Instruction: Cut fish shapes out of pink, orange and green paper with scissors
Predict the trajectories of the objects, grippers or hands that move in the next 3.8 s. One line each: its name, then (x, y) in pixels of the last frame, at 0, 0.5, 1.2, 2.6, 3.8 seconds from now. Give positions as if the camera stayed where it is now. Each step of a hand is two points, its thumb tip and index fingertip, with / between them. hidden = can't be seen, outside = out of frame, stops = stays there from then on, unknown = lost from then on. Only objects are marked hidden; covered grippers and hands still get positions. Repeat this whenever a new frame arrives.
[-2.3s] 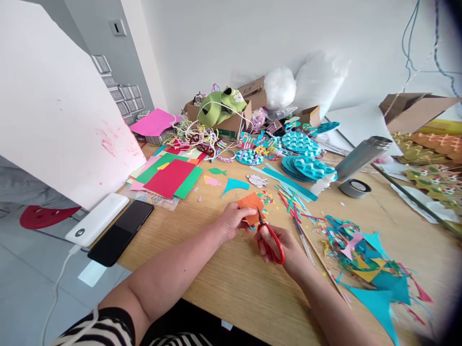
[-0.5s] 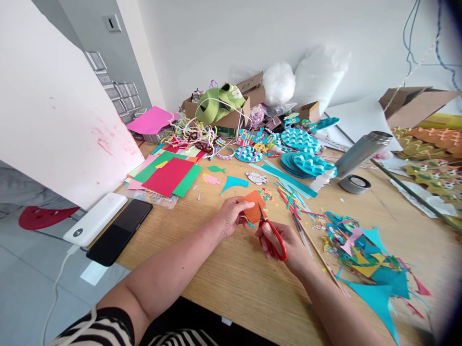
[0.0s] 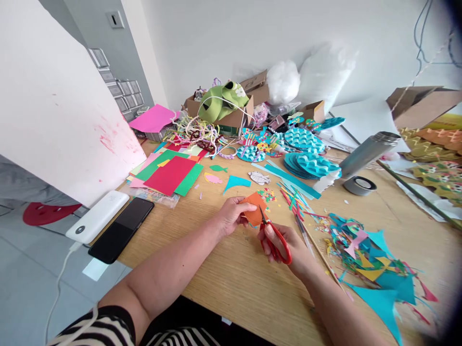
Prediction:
orange paper piece: (255, 208) (258, 217) stops
left hand: (259, 207)/(258, 207) (262, 215)/(262, 214) stops

